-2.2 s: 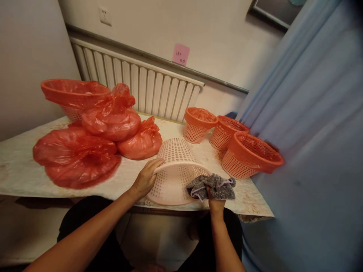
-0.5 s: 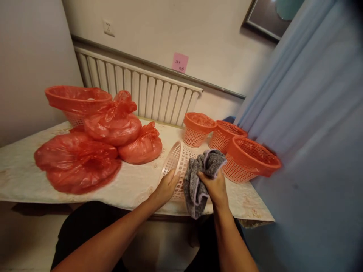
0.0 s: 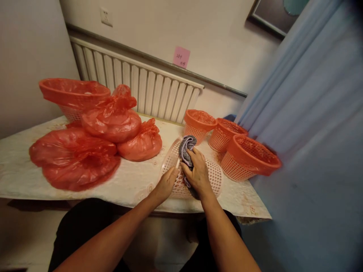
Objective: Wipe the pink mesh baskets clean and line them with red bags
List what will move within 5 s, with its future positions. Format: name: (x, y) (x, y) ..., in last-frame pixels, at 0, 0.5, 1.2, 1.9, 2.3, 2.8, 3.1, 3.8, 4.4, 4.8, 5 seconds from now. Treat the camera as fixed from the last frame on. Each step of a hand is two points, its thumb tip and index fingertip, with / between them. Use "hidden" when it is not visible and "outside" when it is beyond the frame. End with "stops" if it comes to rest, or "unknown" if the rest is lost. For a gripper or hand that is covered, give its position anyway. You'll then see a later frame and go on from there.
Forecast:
pale pink mesh basket: (192, 171) (192, 172) (193, 170) (196, 171) (187, 169) (189, 169) (190, 170) (187, 171) stops
gray cloth with lilac trim: (188, 157) (184, 164) (202, 164) (179, 165) (213, 169) (207, 182) (185, 174) (219, 181) (192, 158) (220, 173) (218, 174)
left hand: (178, 169)/(181, 175) (179, 167)/(184, 167) (178, 168)/(178, 176) (177, 176)/(180, 178) (178, 185)/(179, 190) (179, 164)/(182, 170) (179, 171)/(181, 177) (177, 177)/(182, 180) (174, 192)/(178, 191) (173, 201)/(175, 202) (176, 187)/(180, 190)
right hand: (185, 163)/(186, 150) (183, 176)/(181, 160) (205, 173)/(201, 162) (182, 179)/(179, 165) (215, 169)/(213, 161) (207, 187)/(209, 176) (183, 182)/(185, 171) (218, 183)/(220, 175) (194, 161)/(192, 152) (222, 172)/(223, 165) (221, 176)/(222, 169)

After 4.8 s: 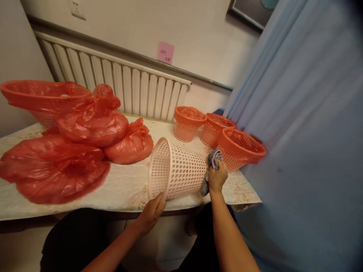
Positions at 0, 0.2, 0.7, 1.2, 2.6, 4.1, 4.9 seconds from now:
gray cloth with lilac trim: (211, 166) (210, 168) (203, 184) (174, 167) (172, 160) (178, 178) (173, 164)
left hand: (166, 200)/(169, 200) (168, 186)/(172, 188) (169, 167)/(174, 173) (168, 175)/(174, 178) (164, 185)/(172, 189) (166, 173)/(171, 181) (168, 176)/(175, 177)
right hand: (213, 165)/(213, 159) (212, 169)/(213, 163) (202, 185)/(206, 179) (173, 172)/(174, 164) (172, 161)/(172, 154) (178, 183)/(180, 175) (174, 169)/(173, 162)

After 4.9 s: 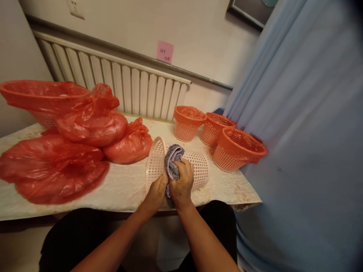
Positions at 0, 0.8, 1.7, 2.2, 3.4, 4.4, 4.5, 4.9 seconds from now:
gray cloth with lilac trim: (172, 164) (199, 179) (176, 162) (203, 165) (173, 167) (211, 170) (212, 172) (178, 170)
left hand: (167, 176)/(174, 177) (167, 176)/(171, 184) (172, 185)/(177, 190) (173, 182)/(177, 189) (166, 189)/(172, 194) (171, 178)/(173, 188) (171, 178)/(173, 188) (171, 186)/(178, 187)
right hand: (173, 169)/(172, 162) (200, 182)/(202, 176) (176, 167)/(175, 161) (206, 163)/(203, 159) (172, 172)/(174, 164) (214, 169)/(213, 166) (214, 171)/(214, 168) (177, 176)/(178, 168)

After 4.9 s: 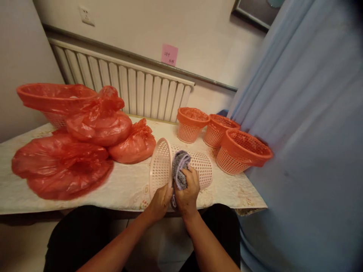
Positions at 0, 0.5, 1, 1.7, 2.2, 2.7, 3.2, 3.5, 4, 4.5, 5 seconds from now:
gray cloth with lilac trim: (180, 171) (179, 163) (200, 166) (184, 175) (184, 164) (211, 169) (187, 180) (183, 165) (184, 164) (196, 168) (217, 179)
left hand: (172, 186)/(180, 188) (175, 188)/(179, 191) (176, 181)/(179, 190) (179, 191)/(184, 189) (181, 197)/(181, 197) (180, 191)/(185, 189) (177, 192)/(183, 186) (177, 202)/(182, 200) (179, 204)/(183, 201) (177, 197)/(182, 197) (177, 197)/(180, 195)
right hand: (178, 176)/(180, 169) (178, 166)/(177, 161) (202, 165)/(200, 162) (184, 181)/(185, 173) (183, 169)/(183, 163) (213, 169)/(212, 166) (188, 184)/(190, 177) (184, 170)/(183, 163) (186, 166)/(182, 162) (200, 169)/(197, 163) (219, 178)/(220, 174)

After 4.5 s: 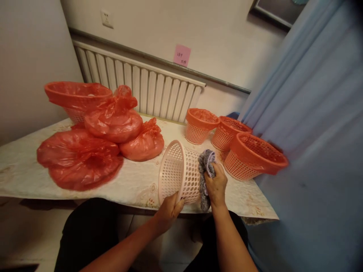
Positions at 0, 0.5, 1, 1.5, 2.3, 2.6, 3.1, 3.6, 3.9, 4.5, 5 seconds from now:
pale pink mesh basket: (185, 175) (193, 172) (198, 161) (195, 164) (197, 158) (195, 159) (193, 169) (193, 166) (194, 164) (190, 164) (189, 168)
gray cloth with lilac trim: (205, 170) (225, 183) (197, 169) (217, 164) (197, 166) (196, 167) (219, 166) (204, 165) (190, 174) (204, 165) (212, 164)
left hand: (185, 198)/(190, 199) (185, 199)/(187, 196) (192, 170)/(193, 176) (192, 162)/(192, 170) (191, 160)/(194, 164) (192, 174)/(193, 176) (190, 167)/(191, 176) (186, 156)/(191, 163) (184, 156)/(190, 168) (185, 170)/(188, 176) (185, 162)/(188, 169)
right hand: (209, 171)/(206, 166) (228, 183)/(229, 179) (199, 172)/(200, 164) (218, 163)/(218, 157) (195, 172)/(197, 164) (195, 172)/(197, 165) (221, 163)/(223, 158) (203, 169)/(205, 161) (187, 181)/(190, 173) (204, 167)/(206, 160) (213, 163)/(215, 158)

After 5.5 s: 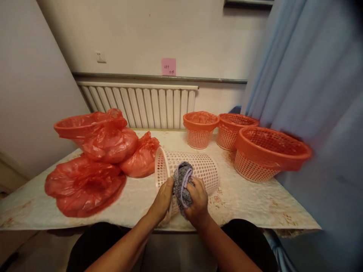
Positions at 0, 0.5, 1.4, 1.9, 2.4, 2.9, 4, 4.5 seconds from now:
pale pink mesh basket: (185, 177) (181, 177) (181, 170) (188, 171) (190, 169) (204, 174) (204, 175) (200, 174)
gray cloth with lilac trim: (183, 184) (211, 172) (193, 177) (219, 170) (226, 168) hidden (185, 200) (183, 198)
left hand: (173, 176)/(184, 182) (173, 181)/(183, 186) (184, 169)/(197, 170) (163, 174)/(161, 166) (164, 176)/(164, 175) (177, 195)/(175, 199) (179, 197)/(181, 199) (177, 190)/(176, 194)
right hand: (182, 194)/(182, 184) (210, 171)/(212, 164) (185, 187)/(193, 173) (215, 174)/(217, 165) (222, 169)/(227, 163) unknown

